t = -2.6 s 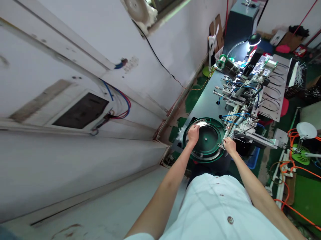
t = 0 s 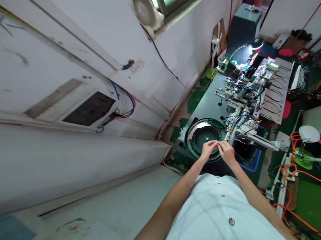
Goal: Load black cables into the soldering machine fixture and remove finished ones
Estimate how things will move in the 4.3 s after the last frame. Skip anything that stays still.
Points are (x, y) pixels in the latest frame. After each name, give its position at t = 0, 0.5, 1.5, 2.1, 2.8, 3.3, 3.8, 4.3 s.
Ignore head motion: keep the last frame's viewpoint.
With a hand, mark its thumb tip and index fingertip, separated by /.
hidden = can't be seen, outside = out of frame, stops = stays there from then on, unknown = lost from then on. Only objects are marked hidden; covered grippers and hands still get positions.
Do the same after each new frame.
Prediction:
small metal connector: (218, 143) (221, 145) (224, 142) hidden hidden hidden hidden hidden
small metal connector: hidden hidden (209, 137) (217, 143) (226, 143) (225, 141) hidden hidden
small metal connector: hidden hidden hidden hidden hidden (202, 132) (216, 141) (227, 142)
left hand: (218, 142)/(218, 141) (204, 133)/(206, 132) (208, 138)/(209, 137) (215, 144)/(218, 143) (199, 128)/(199, 129) (201, 131)/(202, 132) (216, 142)/(217, 141) (205, 126)/(206, 126)
right hand: (219, 145)/(216, 144) (222, 145)/(220, 147) (225, 141)/(224, 144) (217, 145)/(215, 146) (227, 142)/(225, 144) (225, 142)/(224, 144) (217, 144)/(214, 143) (227, 142)/(225, 143)

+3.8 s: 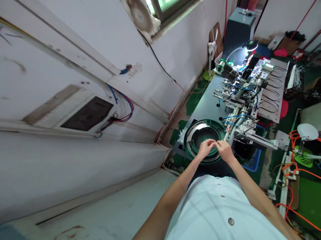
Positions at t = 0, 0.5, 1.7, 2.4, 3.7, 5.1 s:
small metal connector: (215, 142) (227, 142) hidden hidden hidden hidden
small metal connector: hidden hidden (216, 141) (226, 143) hidden hidden
left hand: (215, 143)/(216, 142) (204, 128)/(205, 127) (216, 142)/(216, 140) (202, 127)/(203, 127) (218, 143)/(218, 142) (215, 144)/(217, 146)
right hand: (216, 145)/(213, 144) (227, 143)/(225, 143) (216, 143)/(214, 144) (227, 143)/(225, 144) (219, 144)/(217, 147) (220, 145)/(216, 143)

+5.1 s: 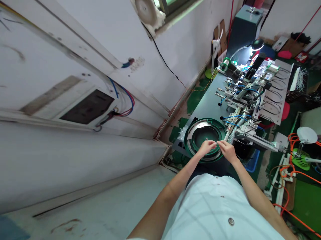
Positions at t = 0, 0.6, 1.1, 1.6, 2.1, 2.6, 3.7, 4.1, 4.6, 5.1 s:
small metal connector: hidden hidden hidden (215, 142) (218, 143) (228, 141) hidden hidden hidden hidden
small metal connector: hidden hidden hidden hidden hidden hidden (216, 127) (220, 140) (220, 144) (225, 144)
left hand: (216, 144)/(217, 146) (218, 139)/(220, 138) (215, 138)/(217, 136) (214, 143)/(215, 141) (217, 145)/(220, 143) (213, 131)/(216, 128) (215, 129)/(217, 127) (219, 141)/(219, 139) (216, 144)/(217, 141) (188, 138)/(189, 138)
right hand: (221, 145)/(217, 143) (228, 144)/(226, 145) (226, 142)/(224, 143) (225, 142)/(223, 144) (219, 145)/(216, 144) (228, 142)/(225, 142) (231, 144)/(228, 144) (222, 142)/(219, 141) (221, 144)/(220, 145) (226, 144)/(224, 145)

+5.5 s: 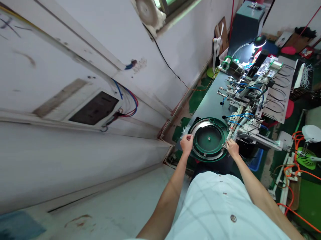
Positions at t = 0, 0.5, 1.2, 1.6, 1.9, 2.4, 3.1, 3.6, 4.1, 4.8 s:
small metal connector: (192, 136) (215, 144) (223, 146) (227, 142) (227, 142) hidden hidden hidden hidden hidden
left hand: (192, 136)/(193, 136) (213, 144)/(213, 145) (198, 143)/(198, 143) (197, 144)/(196, 143) (197, 144)/(197, 143) (195, 140)/(196, 140) (208, 159)/(209, 160) (209, 155)/(211, 156) (208, 157)/(209, 158) (206, 151)/(208, 152)
right hand: (227, 142)/(225, 144) (217, 146)/(214, 145) (224, 145)/(223, 146) (228, 142)/(226, 144) (227, 142)/(225, 144) (206, 145)/(203, 146) (215, 141)/(214, 141) (229, 141)/(228, 144) (226, 143)/(225, 143) (234, 146)/(233, 148)

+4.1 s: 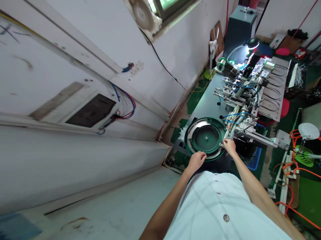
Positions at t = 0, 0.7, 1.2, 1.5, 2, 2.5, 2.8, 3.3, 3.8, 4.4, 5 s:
small metal connector: hidden hidden hidden hidden hidden hidden hidden (215, 136) (216, 142) (219, 148) (225, 139)
left hand: (205, 156)/(207, 157) (203, 151)/(205, 151) (210, 128)/(209, 127) (211, 126)/(209, 126) (210, 126)/(208, 126) (210, 125)/(207, 125) (210, 125)/(207, 125) (214, 135)/(215, 134) (216, 144)/(214, 133) (217, 150)/(217, 138) (206, 149)/(207, 144)
right hand: (224, 142)/(223, 142) (230, 144)/(230, 147) (227, 150)/(227, 153) (228, 153)/(228, 156) (226, 152)/(225, 155) (225, 154)/(225, 157) (226, 154)/(226, 157) (226, 149)/(224, 151) (218, 143)/(215, 144) (220, 149)/(219, 151) (226, 140)/(225, 142)

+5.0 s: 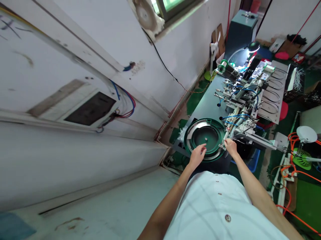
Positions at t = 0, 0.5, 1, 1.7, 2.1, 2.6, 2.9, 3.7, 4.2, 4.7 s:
left hand: (205, 149)/(207, 145) (206, 147)/(208, 144) (213, 130)/(213, 129) (219, 138)/(218, 139) (219, 139)/(217, 139) (208, 125)/(207, 126) (209, 125)/(207, 125) (210, 125)/(207, 125) (212, 140)/(211, 140) (212, 144)/(213, 143)
right hand: (225, 141)/(224, 143) (224, 142)/(223, 144) (232, 150)/(230, 151) (223, 144)/(222, 143) (224, 141)/(223, 142) (232, 148)/(232, 149) (234, 149)/(233, 150) (227, 146)/(227, 148) (225, 143)/(224, 145) (223, 142)/(223, 144)

